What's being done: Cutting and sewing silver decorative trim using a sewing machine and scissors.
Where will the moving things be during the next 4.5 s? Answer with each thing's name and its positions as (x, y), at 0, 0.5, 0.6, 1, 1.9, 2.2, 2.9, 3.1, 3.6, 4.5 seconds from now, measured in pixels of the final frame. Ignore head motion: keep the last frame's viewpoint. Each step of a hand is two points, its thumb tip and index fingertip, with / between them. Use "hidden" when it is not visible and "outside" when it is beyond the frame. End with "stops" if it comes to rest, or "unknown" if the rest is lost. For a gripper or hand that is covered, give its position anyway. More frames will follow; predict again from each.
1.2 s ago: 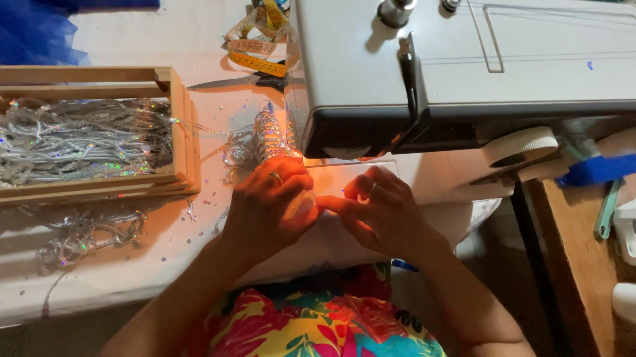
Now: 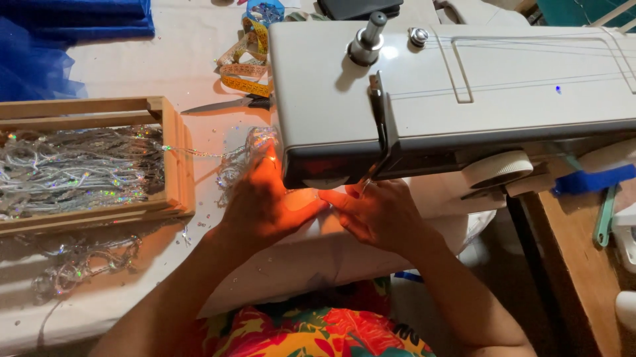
silver sequin trim strip: (260, 145) (257, 144) (257, 143) (258, 140) (254, 138) (254, 138) (271, 184) stops
left hand: (316, 198)/(280, 171) (319, 182)/(281, 180) (334, 170)/(291, 172) (329, 190)/(299, 158) (311, 183)/(302, 165) (309, 194)/(303, 162) (292, 217)/(274, 154) (306, 275)/(300, 222) (318, 304)/(316, 281) (322, 299)/(328, 278)
right hand: (337, 212)/(329, 199) (337, 206)/(334, 199) (336, 207)/(334, 202) (360, 188)/(361, 182) (378, 169)/(377, 163) (373, 162)/(370, 151) (372, 180)/(371, 170) (343, 215)/(335, 202) (337, 231)/(323, 212) (318, 243)/(323, 231)

